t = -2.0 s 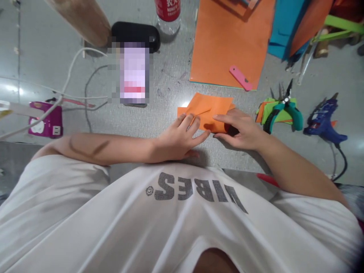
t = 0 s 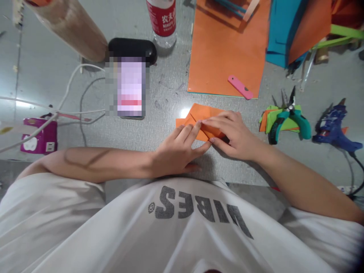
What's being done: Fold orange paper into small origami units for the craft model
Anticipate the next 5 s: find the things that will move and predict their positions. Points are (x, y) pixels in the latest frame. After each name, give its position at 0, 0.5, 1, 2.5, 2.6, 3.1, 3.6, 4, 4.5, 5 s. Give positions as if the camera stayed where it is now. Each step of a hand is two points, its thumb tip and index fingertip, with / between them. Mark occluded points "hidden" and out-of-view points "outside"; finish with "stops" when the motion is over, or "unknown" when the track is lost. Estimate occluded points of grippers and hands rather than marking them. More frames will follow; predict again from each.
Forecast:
folded orange origami paper: (204, 121) (203, 121) (203, 120) (208, 120) (207, 120) (207, 120) (209, 120) (211, 121) (209, 121) (209, 126)
left hand: (196, 165)/(212, 140) (197, 165)/(210, 141) (195, 163)/(200, 126) (198, 166)/(207, 131) (197, 166)/(203, 128) (197, 164)/(206, 133) (198, 165)/(206, 133) (197, 164)/(206, 136) (196, 162)/(205, 135) (200, 141)/(199, 132)
right hand: (210, 137)/(199, 123) (209, 137)/(199, 127) (209, 137)/(199, 131) (213, 145)/(207, 137) (213, 146)/(207, 136) (214, 145)/(207, 137) (221, 146)/(220, 134) (229, 132)/(228, 128) (216, 140)/(214, 133) (224, 141)/(230, 141)

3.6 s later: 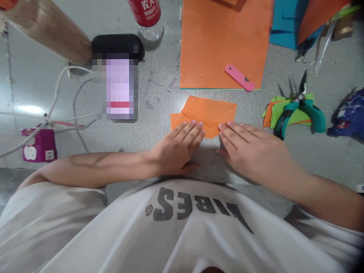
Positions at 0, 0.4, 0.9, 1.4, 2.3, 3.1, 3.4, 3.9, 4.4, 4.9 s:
folded orange origami paper: (206, 117) (207, 119) (206, 119) (205, 125) (205, 131) (203, 127) (201, 125) (201, 128) (204, 128) (205, 125)
left hand: (197, 165)/(204, 132) (196, 164)/(203, 134) (195, 162)/(202, 134) (197, 141)/(196, 131) (190, 134)/(195, 131) (188, 127)/(183, 98) (191, 134)/(187, 98) unknown
right hand: (220, 146)/(219, 132) (227, 130)/(227, 126) (214, 138)/(212, 131) (220, 142)/(226, 142) (219, 163)/(240, 108) (218, 131)/(214, 129) (214, 141)/(204, 141) (219, 144)/(199, 147) (217, 146)/(194, 147) (213, 144)/(202, 141)

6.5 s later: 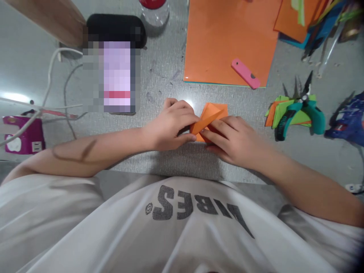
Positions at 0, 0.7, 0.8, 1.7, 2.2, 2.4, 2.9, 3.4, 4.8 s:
left hand: (196, 136)/(197, 129) (193, 132)/(195, 130) (193, 132)/(197, 129) (195, 132)/(207, 112) (197, 134)/(200, 130) (197, 133)/(200, 131) (200, 139)/(206, 118) (202, 140)/(207, 111) (200, 134)/(205, 111)
right hand: (208, 143)/(201, 133) (208, 140)/(200, 122) (208, 140)/(200, 121) (207, 141)/(201, 119) (208, 140)/(205, 132) (208, 141)/(204, 133) (208, 142)/(207, 136) (209, 142)/(205, 134) (207, 128)/(204, 104)

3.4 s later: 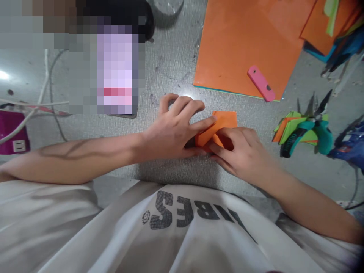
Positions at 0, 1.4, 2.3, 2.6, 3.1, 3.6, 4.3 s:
left hand: (206, 150)/(214, 120) (204, 143)/(213, 120) (202, 142)/(217, 116) (202, 144)/(216, 115) (202, 147)/(213, 115) (197, 140)/(194, 140) (198, 143)/(192, 139)
right hand: (212, 151)/(210, 143) (212, 139)/(212, 111) (215, 136)/(222, 105) (217, 136)/(224, 136) (224, 144)/(208, 151) stops

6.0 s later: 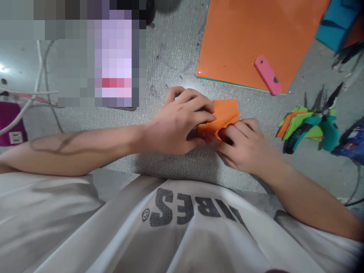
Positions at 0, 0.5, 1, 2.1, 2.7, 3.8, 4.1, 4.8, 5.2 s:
folded orange origami paper: (218, 121) (219, 120) (219, 121) (215, 121) (223, 128) (254, 104) (246, 108) (254, 114) (245, 118)
left hand: (200, 135)/(213, 126) (198, 133)/(214, 126) (196, 132)/(209, 128) (265, 236)/(270, 183) (209, 159)/(200, 148) (237, 131)/(217, 116) (228, 131)/(215, 118) (230, 124)/(220, 133) (235, 125)/(210, 130)
right hand: (218, 142)/(208, 141) (216, 143)/(207, 137) (215, 144)/(207, 125) (218, 134)/(210, 131) (224, 143)/(214, 134) (238, 132)/(297, 72) (220, 123)/(313, 75) (249, 126)/(245, 124) (238, 122)/(237, 131)

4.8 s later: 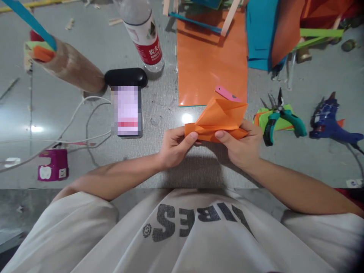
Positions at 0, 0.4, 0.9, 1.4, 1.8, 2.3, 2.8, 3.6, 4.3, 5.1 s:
folded orange origami paper: (217, 122) (214, 126) (211, 126) (209, 128) (208, 127) (208, 126) (209, 127) (208, 131) (207, 129) (210, 132)
left hand: (201, 131)/(203, 140) (205, 132)/(196, 139) (208, 136)/(197, 132) (201, 129)/(197, 126) (206, 134)/(195, 126) (199, 130)/(188, 127) (201, 130)/(189, 126) (203, 129)/(202, 129) (205, 136)/(194, 134) unknown
right hand: (214, 130)/(218, 130) (209, 129)/(214, 136) (207, 130)/(211, 135) (211, 128)/(208, 134) (222, 122)/(222, 143) (216, 127)/(225, 117) (219, 128)/(220, 125) (216, 128)/(216, 129) (218, 128)/(214, 132) (207, 139)/(222, 117)

